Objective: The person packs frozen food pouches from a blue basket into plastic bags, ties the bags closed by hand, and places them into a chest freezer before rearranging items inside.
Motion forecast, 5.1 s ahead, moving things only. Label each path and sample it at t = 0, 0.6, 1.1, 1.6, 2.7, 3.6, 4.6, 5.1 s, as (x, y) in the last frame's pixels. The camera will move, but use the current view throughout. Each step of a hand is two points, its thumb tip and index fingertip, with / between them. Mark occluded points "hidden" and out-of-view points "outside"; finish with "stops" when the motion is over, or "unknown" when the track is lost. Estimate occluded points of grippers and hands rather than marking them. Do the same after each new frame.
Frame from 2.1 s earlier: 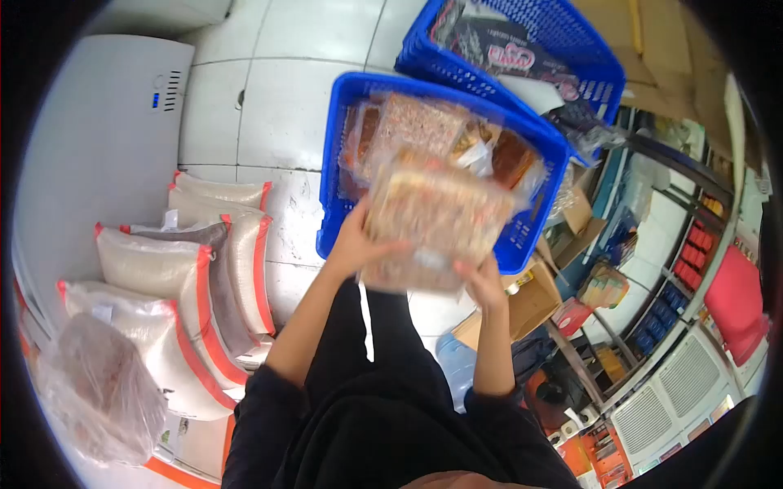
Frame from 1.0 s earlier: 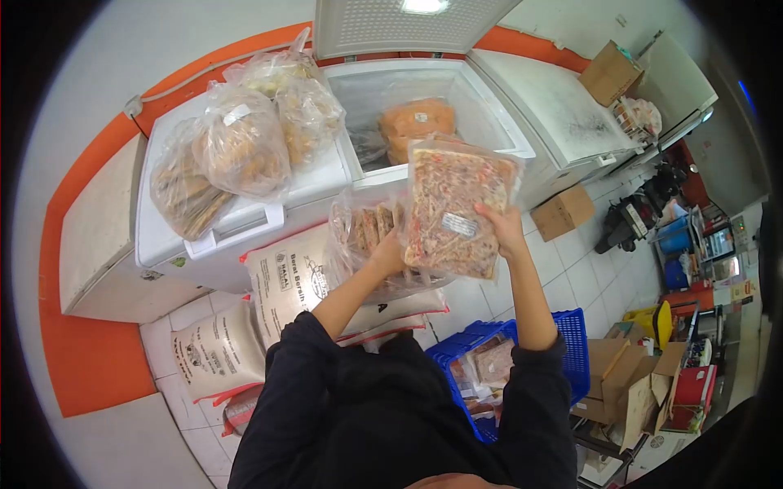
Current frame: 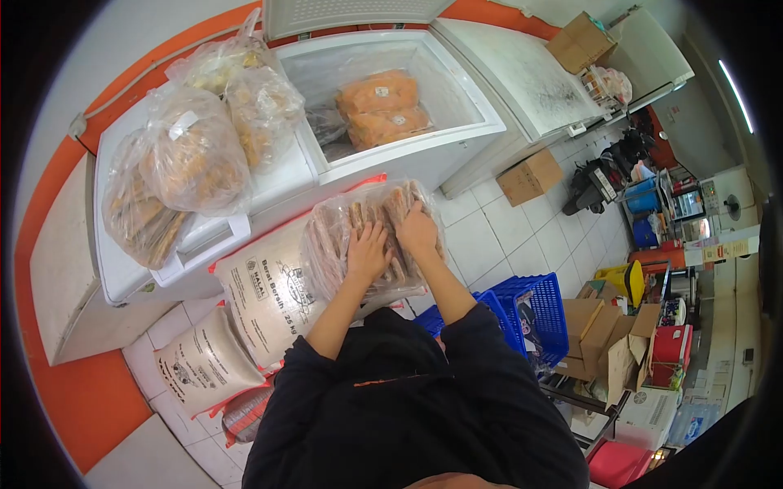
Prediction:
first stack of flat frozen meat pouches: (406, 227) (399, 239) (371, 236) (341, 248) (362, 261) (298, 267) hidden hidden
second stack of flat frozen meat pouches: (473, 332) (473, 332) (473, 332) (473, 332) (473, 332) (473, 332) (465, 308) (452, 316)
large clear plastic bag of flat pouches: (367, 241) (376, 241) (364, 255) (318, 280) (327, 282) (317, 269) stops
left hand: (391, 250)/(385, 229) (335, 250)/(333, 256) (272, 269)/(305, 301) (253, 300)/(266, 313) (258, 320)/(265, 324) (334, 376)/(328, 380) (411, 388)/(402, 388) (411, 393)/(401, 391)
right hand: (397, 227)/(417, 213) (435, 211)/(436, 217) (464, 166)/(466, 195) (298, 295)/(289, 280) (356, 299)/(341, 275) (448, 366)/(447, 370) (482, 311)/(488, 317) (473, 320)/(472, 321)

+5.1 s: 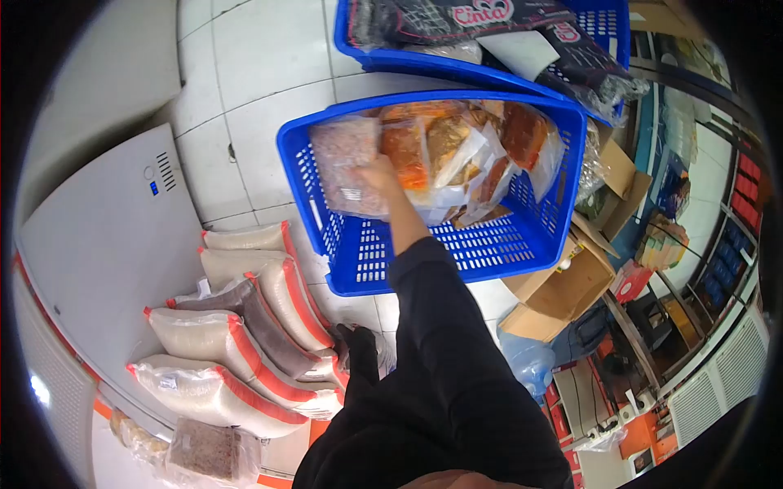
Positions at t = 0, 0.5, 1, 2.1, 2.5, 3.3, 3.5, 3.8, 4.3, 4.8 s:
second stack of flat frozen meat pouches: (349, 165) (388, 261) outside outside outside outside outside outside outside outside
large clear plastic bag of flat pouches: (212, 452) (212, 452) (212, 452) (229, 479) (228, 448) (223, 457) (220, 468) (217, 448) (215, 442) (217, 440)
left hand: (347, 438)/(341, 436) (344, 448)/(336, 444) outside/(250, 488) outside outside outside outside outside outside outside
right hand: (351, 174)/(359, 163) (431, 269)/(427, 244) outside outside outside outside outside outside/(205, 481) outside/(190, 484) (187, 484)/(185, 485)

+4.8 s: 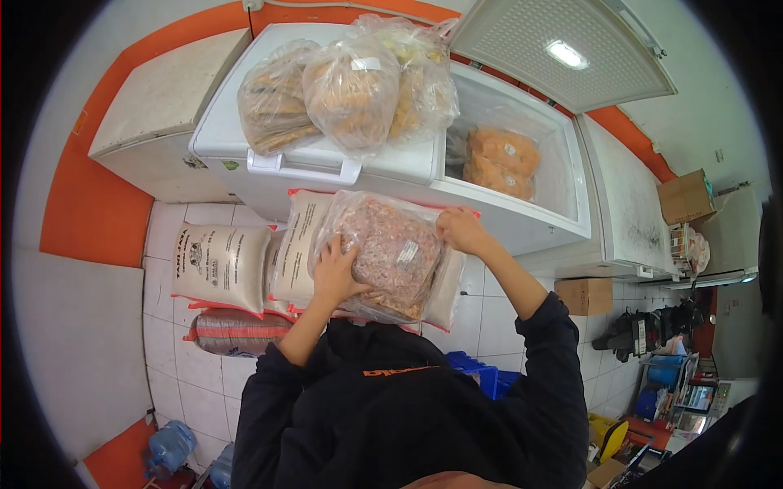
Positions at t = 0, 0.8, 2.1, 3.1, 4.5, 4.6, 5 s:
second stack of flat frozen meat pouches: (389, 252) (387, 257) (390, 275) (434, 251) hidden hidden hidden
large clear plastic bag of flat pouches: (383, 254) (383, 257) (392, 274) (431, 251) (411, 253) (413, 250) (408, 244)
left hand: (365, 289)/(360, 246) (386, 303)/(368, 265) (353, 269)/(340, 274) (422, 214)/(396, 223) (399, 234)/(397, 251) (408, 235)/(408, 249) (409, 250)/(417, 250)
right hand: (443, 240)/(445, 236) (453, 224)/(453, 215) (454, 309)/(458, 303) (520, 241)/(520, 250) (435, 275)/(434, 264) (422, 274)/(420, 264) (413, 247)/(413, 242)

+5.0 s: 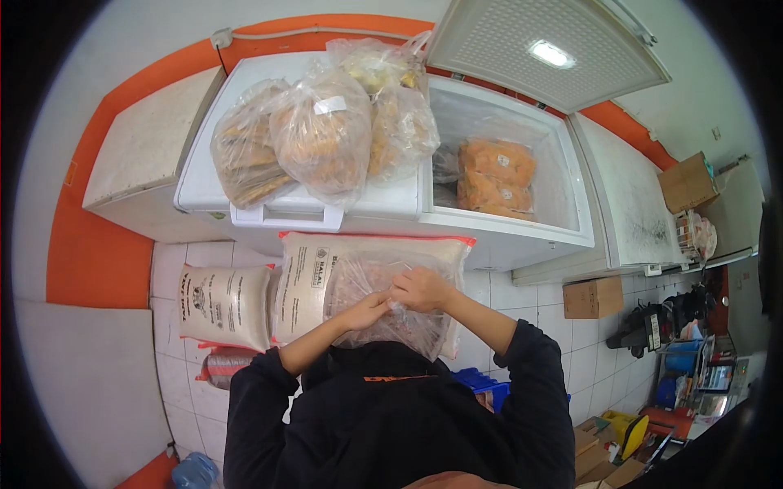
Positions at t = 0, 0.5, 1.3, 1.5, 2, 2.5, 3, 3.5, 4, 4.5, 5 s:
large clear plastic bag of flat pouches: (391, 302) (387, 301) (380, 302) (379, 302) (379, 303) (375, 303) (382, 300) (383, 304) (379, 298) (384, 299) (389, 297)
left hand: (395, 306)/(404, 303) (380, 307)/(378, 298) (388, 311)/(378, 312) (386, 319)/(380, 318) (395, 313)/(389, 314) (372, 293)/(374, 304) (396, 298)/(390, 290) (387, 313)/(392, 309) (380, 313)/(384, 310) (395, 298)/(382, 303) (404, 287)/(385, 295)
right hand: (398, 303)/(397, 299) (384, 296)/(397, 297) (382, 279)/(390, 288) (376, 272)/(388, 271) (367, 271)/(378, 271) (391, 284)/(393, 280) (394, 299)/(395, 296) (379, 270)/(380, 264) (383, 255)/(384, 251) (380, 278)/(382, 273) (387, 301)/(393, 294)

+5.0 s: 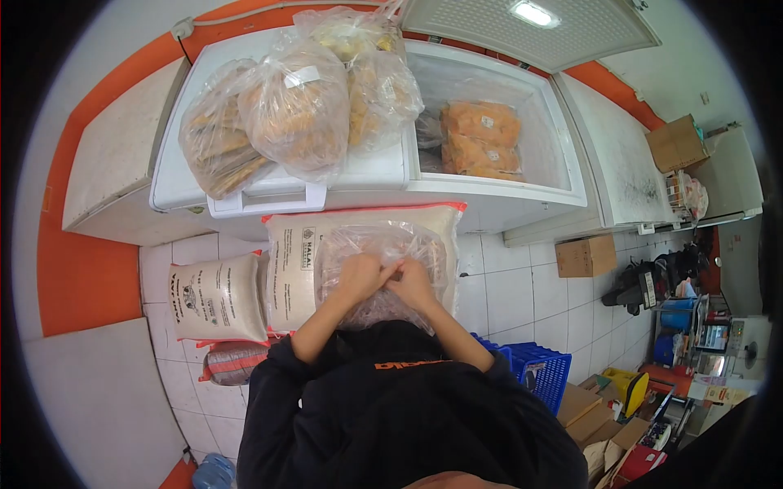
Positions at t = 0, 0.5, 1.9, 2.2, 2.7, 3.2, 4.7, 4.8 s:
left hand: (400, 262)/(379, 272) (381, 281)/(374, 269) (376, 279)/(373, 272) (376, 278)/(369, 271) (374, 284)/(369, 281) (373, 287)/(366, 283) (382, 285)/(380, 278) (381, 286)/(380, 278)
right hand: (383, 279)/(388, 270) (384, 269)/(386, 268) (379, 273)/(380, 272) (380, 278)/(379, 271) (382, 275)/(383, 275) (383, 281)/(378, 284) (388, 280)/(393, 276) (387, 280)/(393, 278)

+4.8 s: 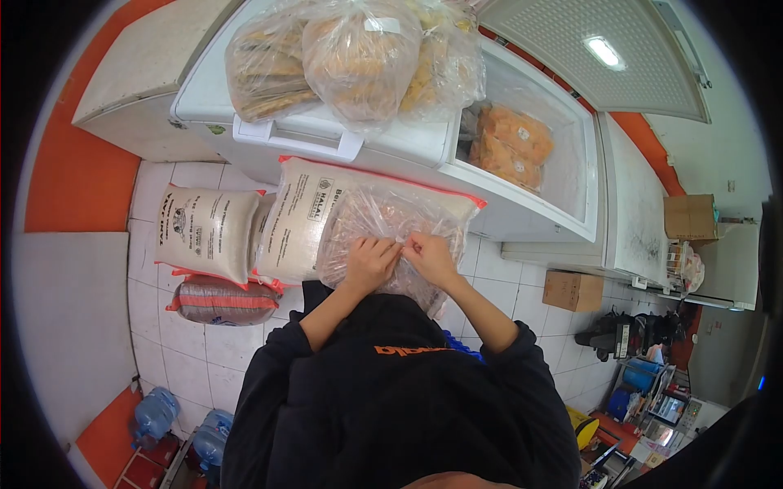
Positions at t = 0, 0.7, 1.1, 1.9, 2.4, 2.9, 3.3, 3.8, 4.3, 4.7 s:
left hand: (398, 254)/(399, 246) (397, 257)/(397, 247) (397, 254)/(396, 247) (394, 246)/(397, 223) (607, 474)/(612, 470) (685, 375)/(689, 371) (659, 305)/(662, 302) (547, 182)/(545, 180) (452, 323)/(437, 327) (461, 421)/(454, 425)
right hand: (406, 250)/(411, 249) (401, 255)/(414, 252) (401, 250)/(402, 259) (445, 323)/(446, 322) (461, 312)/(457, 311) (517, 315)/(513, 314) (519, 278)/(515, 276) (530, 184)/(530, 184) (519, 175)/(519, 176) (414, 255)/(407, 237)

